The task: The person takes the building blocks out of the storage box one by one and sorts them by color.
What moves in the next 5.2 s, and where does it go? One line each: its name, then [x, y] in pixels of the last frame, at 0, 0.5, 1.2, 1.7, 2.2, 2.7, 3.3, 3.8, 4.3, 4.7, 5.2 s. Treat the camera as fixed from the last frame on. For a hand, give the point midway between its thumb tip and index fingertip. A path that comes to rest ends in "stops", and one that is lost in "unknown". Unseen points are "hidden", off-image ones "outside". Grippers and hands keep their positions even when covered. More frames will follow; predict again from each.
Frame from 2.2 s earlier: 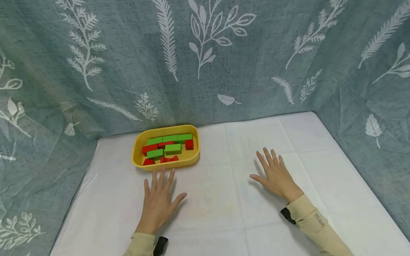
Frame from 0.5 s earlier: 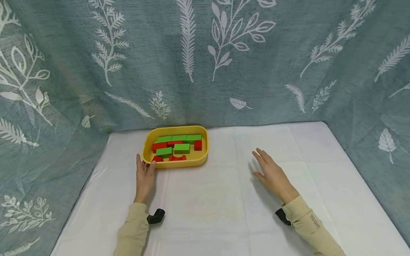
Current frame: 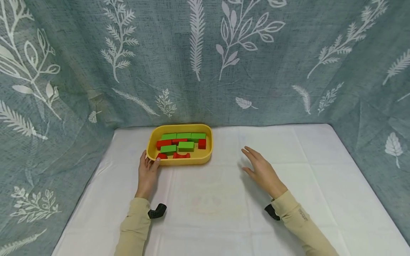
green rectangular block: [199, 137] [199, 137] [199, 137] [199, 137] [195, 137] [196, 138] [198, 134] [212, 129] [224, 129] [228, 136] [229, 137]
right hand: [233, 158] [221, 149] [201, 140] [194, 138] [194, 136] [195, 139] [192, 133] [206, 128] [218, 128] [221, 134] [223, 135]

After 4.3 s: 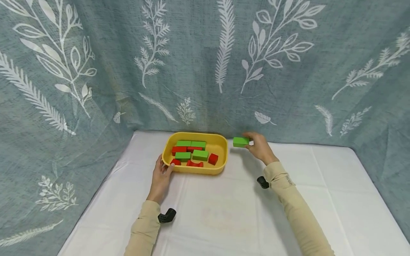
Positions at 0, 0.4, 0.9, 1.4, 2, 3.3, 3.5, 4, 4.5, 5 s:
green rectangular block: [241, 142] [243, 149] stops
green rectangular block: [200, 155] [200, 155] [200, 155] [200, 155] [200, 155] [200, 155] [199, 153] [206, 148] [224, 144] [250, 142]
right hand: [234, 140] [237, 146] [238, 148] [238, 144] [223, 140] [195, 153] [194, 152] [199, 146] [221, 141] [246, 140]

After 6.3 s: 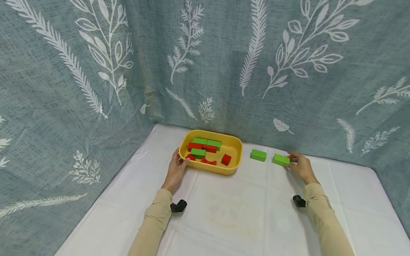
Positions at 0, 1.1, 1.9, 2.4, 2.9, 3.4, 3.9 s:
right hand: [276, 157] [265, 149] [231, 144] [215, 148] [205, 148] [196, 153] [195, 152]

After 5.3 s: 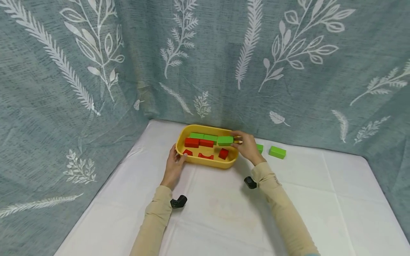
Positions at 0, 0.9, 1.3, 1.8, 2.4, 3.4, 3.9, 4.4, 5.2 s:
green rectangular block: [225, 141] [243, 142] [248, 142] [270, 143] [294, 150] [302, 160] stops
right hand: [222, 139] [239, 140] [244, 141] [265, 142] [289, 149] [298, 157] [297, 157] [294, 153] [256, 146]

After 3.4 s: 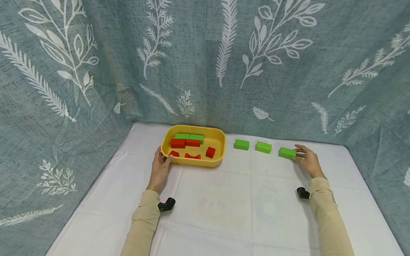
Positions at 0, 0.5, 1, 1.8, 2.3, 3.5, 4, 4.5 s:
right hand: [283, 151] [283, 151] [279, 147] [242, 142] [221, 137] [193, 139] [193, 139] [199, 135]

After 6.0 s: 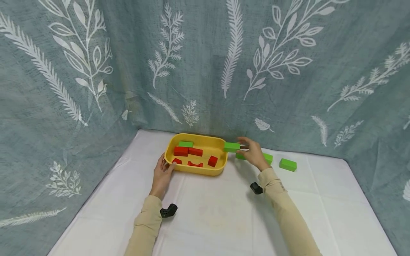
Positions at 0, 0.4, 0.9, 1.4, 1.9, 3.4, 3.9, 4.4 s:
green rectangular block: [232, 147] [247, 149] [276, 152] [302, 159] [310, 167] [309, 170] stops
right hand: [229, 144] [244, 146] [273, 150] [299, 157] [305, 164] [289, 157] [262, 147] [231, 142]

